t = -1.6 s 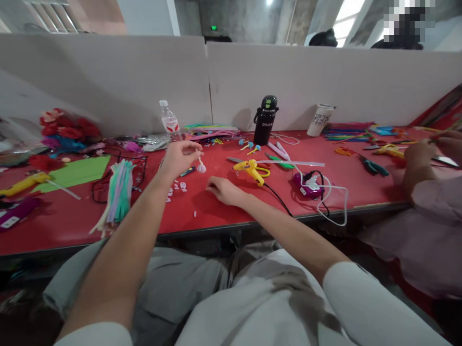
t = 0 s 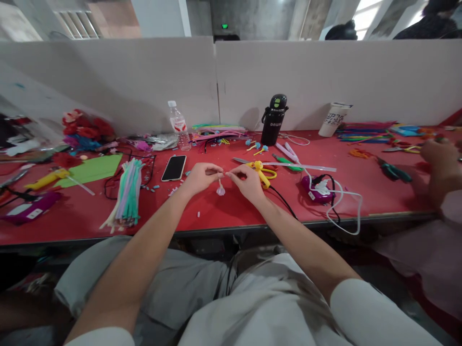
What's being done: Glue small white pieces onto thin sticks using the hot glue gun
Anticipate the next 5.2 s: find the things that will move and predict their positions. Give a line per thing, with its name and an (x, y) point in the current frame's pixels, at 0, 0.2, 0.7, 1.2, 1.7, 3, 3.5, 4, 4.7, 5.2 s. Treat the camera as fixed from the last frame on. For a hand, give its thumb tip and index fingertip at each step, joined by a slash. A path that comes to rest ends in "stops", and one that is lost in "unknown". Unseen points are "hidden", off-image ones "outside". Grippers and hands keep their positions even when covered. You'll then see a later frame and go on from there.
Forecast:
yellow hot glue gun: (258, 169) (258, 169) (258, 169) (258, 169) (258, 169) (258, 169) (258, 169) (255, 169) (242, 175) (241, 176)
thin stick with white flower head: (220, 186) (220, 185) (220, 185) (218, 184) (219, 181) (225, 177) (219, 174) (212, 175) stops
small white piece: (225, 173) (223, 179) (223, 183) (221, 186) (221, 185) hidden hidden hidden hidden hidden
left hand: (226, 176)/(225, 174) (224, 176)/(222, 172) (223, 176)/(221, 172) (221, 174)/(219, 171) (220, 171)/(219, 168) (224, 168)/(224, 165) (219, 164)/(217, 161) (214, 164)/(214, 159) (216, 168)/(218, 164) (215, 168)/(217, 164)
right hand: (229, 174)/(229, 176) (226, 180)/(225, 181) (225, 184)/(224, 185) (225, 186)/(222, 188) (224, 185)/(220, 187) (227, 179)/(239, 179) (231, 177)/(237, 179) (260, 179)/(267, 179) (235, 184)/(239, 190) (235, 186)/(241, 192)

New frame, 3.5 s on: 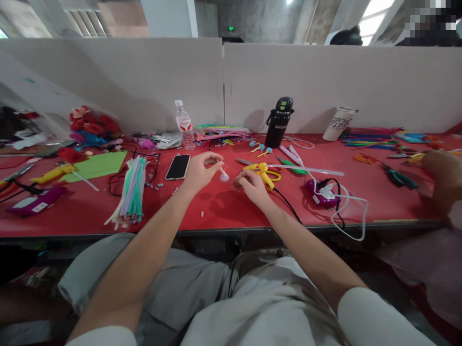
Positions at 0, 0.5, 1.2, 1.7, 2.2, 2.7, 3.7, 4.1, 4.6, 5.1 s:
yellow hot glue gun: (261, 170) (259, 171) (247, 176) (246, 177) (246, 178) (246, 177) (255, 170) stops
thin stick with white flower head: (224, 174) (217, 175) (218, 178) (219, 178) (219, 178) (219, 177) (210, 170) (205, 169) (193, 164) (192, 163)
left hand: (224, 164)/(222, 161) (220, 164)/(219, 160) (221, 168)/(223, 164) (220, 168)/(222, 164) (220, 168)/(222, 164) (220, 167)/(221, 163) (211, 159)/(210, 155) (208, 158)/(208, 154) (195, 153)/(196, 150) (192, 152)/(193, 148)
right hand: (236, 178)/(241, 181) (264, 181)/(271, 181) (240, 185)/(243, 191) (239, 187)/(245, 193) (240, 188)/(244, 192) (240, 187)/(245, 192) (251, 182)/(257, 177) (259, 185)/(267, 184) (194, 189)/(196, 189) (190, 186)/(194, 189)

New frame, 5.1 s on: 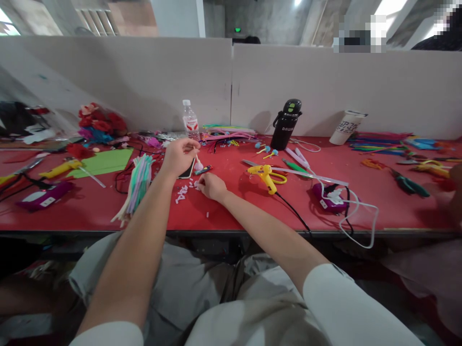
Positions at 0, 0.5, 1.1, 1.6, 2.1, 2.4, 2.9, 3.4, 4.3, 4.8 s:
thin stick with white flower head: (199, 162) (213, 175) (223, 190) (225, 186) (227, 188) (224, 190) (221, 173) stops
left hand: (199, 151)/(200, 147) (218, 165)/(218, 162) (234, 178)/(234, 175) (231, 174)/(232, 172) (232, 172)/(231, 173) (235, 175)/(230, 174) (223, 158)/(221, 156) stops
right hand: (196, 185)/(199, 188) (225, 178)/(229, 178) (233, 171)/(240, 170) (234, 171)/(234, 171) (232, 172)/(232, 177) (232, 174)/(232, 178) (232, 173)/(234, 179) (231, 174)/(233, 181) stops

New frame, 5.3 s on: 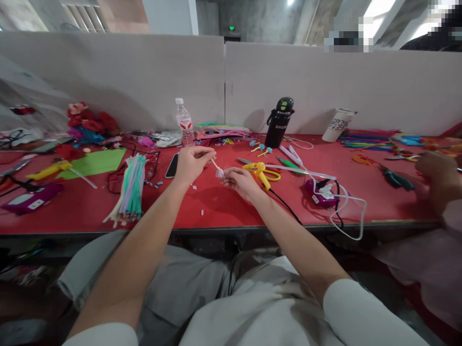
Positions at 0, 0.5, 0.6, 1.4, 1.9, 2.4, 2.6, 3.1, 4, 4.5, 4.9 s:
left hand: (216, 154)/(215, 152) (220, 160)/(216, 149) (221, 161)/(217, 154) (219, 160)/(215, 158) (221, 160)/(215, 159) (220, 161)/(215, 160) (220, 160)/(215, 158) (222, 160)/(217, 159) (223, 163)/(218, 162) (216, 161)/(213, 160) (217, 165)/(217, 163)
right hand: (225, 173)/(224, 174) (226, 170)/(227, 171) (226, 171)/(226, 172) (225, 172)/(223, 174) (226, 174)/(224, 176) (224, 178)/(220, 179) (227, 171)/(224, 173) (227, 169)/(231, 175) (223, 172)/(235, 176) (235, 182)/(243, 191) (252, 181)/(261, 179)

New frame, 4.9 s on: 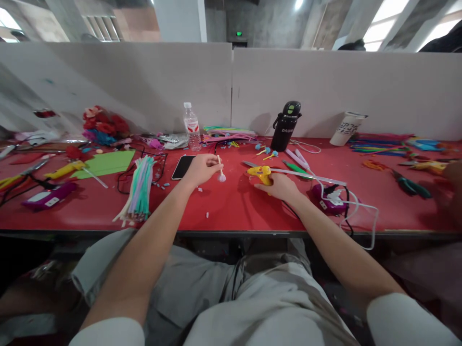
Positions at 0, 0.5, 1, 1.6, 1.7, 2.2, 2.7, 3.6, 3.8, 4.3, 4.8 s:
yellow hot glue gun: (261, 173) (247, 176) (246, 175) (246, 176) (246, 176) (256, 171) (262, 173) stops
thin stick with white flower head: (222, 173) (219, 177) (219, 176) (219, 176) (219, 176) (207, 164) (208, 166) (203, 163) (204, 164) (204, 165) (213, 174)
left hand: (223, 167)/(223, 165) (220, 170)/(219, 171) (220, 170)/(220, 171) (221, 169)/(218, 170) (221, 168)/(218, 170) (208, 157)/(206, 158) (210, 159)/(207, 160) (206, 154)/(202, 156) (206, 156)/(202, 157) (204, 158)/(203, 159) (217, 166)/(217, 167)
right hand: (257, 185)/(267, 183) (240, 185)/(243, 188) (241, 186)/(246, 191) (241, 186)/(248, 192) (241, 186)/(248, 192) (251, 180)/(254, 178) (262, 195)/(270, 191) (178, 200)/(178, 200) (180, 200)/(179, 198) (196, 198)/(187, 200) (226, 168)/(225, 169)

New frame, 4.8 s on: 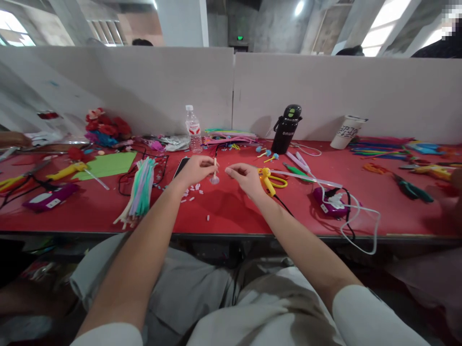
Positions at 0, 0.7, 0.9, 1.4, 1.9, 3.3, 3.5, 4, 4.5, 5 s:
thin stick with white flower head: (214, 176) (221, 182) (220, 184) (220, 184) (221, 181) stops
small white piece: (226, 170) (228, 170) (228, 172) (227, 172) (227, 173) (223, 181) hidden hidden hidden hidden
left hand: (219, 168)/(219, 169) (230, 173)/(226, 178) (230, 174)/(224, 180) (229, 174)/(224, 179) (226, 172)/(224, 175) (224, 168)/(220, 171) stops
right hand: (228, 170)/(227, 171) (230, 170)/(230, 176) (229, 173)/(229, 179) (229, 174)/(229, 177) (230, 177)/(230, 178) (227, 184)/(226, 185) (230, 177)/(232, 179) (226, 179)/(235, 182) (224, 181)/(236, 183) (230, 175)/(233, 181)

